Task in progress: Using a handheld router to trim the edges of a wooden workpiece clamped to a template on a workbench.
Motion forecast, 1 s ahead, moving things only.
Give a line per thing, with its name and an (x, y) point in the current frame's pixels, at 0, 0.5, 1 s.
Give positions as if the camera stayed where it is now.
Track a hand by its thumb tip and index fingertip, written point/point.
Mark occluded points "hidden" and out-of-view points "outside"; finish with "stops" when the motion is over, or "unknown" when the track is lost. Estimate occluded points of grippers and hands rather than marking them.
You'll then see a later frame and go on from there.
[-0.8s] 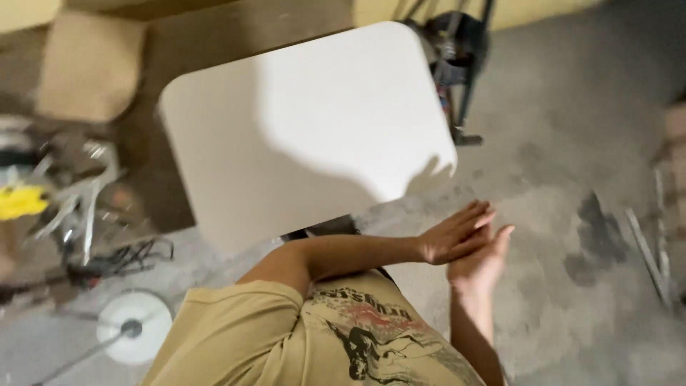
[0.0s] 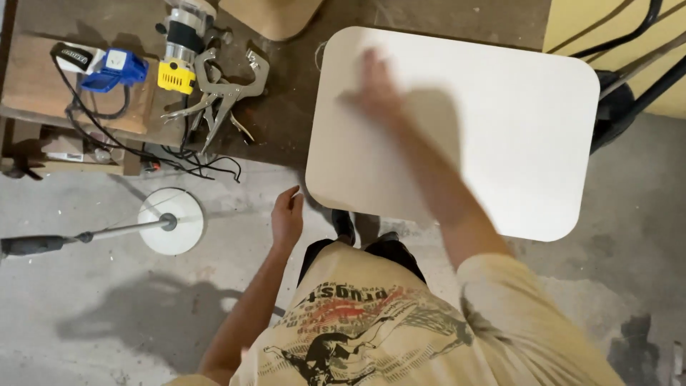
left hand: (298, 196)/(297, 189) (304, 180)/(301, 183) (488, 282)/(527, 259)
right hand: (346, 102)/(370, 59) (584, 250)/(601, 256) (561, 280)/(518, 236)

